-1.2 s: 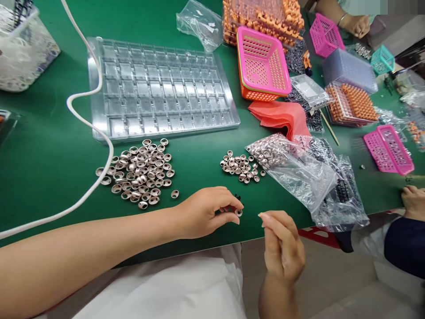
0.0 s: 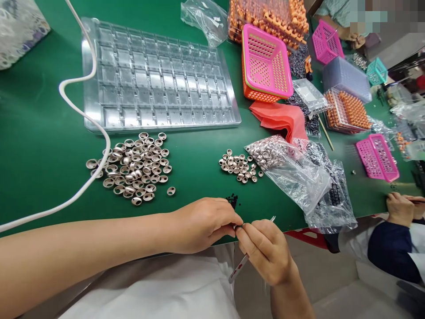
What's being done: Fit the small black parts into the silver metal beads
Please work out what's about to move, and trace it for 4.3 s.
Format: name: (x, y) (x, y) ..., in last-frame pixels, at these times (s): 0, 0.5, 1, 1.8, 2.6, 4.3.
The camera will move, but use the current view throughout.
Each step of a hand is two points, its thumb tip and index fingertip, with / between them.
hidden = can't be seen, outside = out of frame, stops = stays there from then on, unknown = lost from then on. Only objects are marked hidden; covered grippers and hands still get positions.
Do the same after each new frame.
silver metal bead: (236, 227) (237, 228) (237, 227) (236, 226) (237, 226) (231, 191)
left hand: (238, 230)/(242, 231) (241, 232)/(242, 233) (238, 230)/(241, 233) (236, 225)/(241, 232) (237, 227)/(242, 231) (230, 197)/(235, 193)

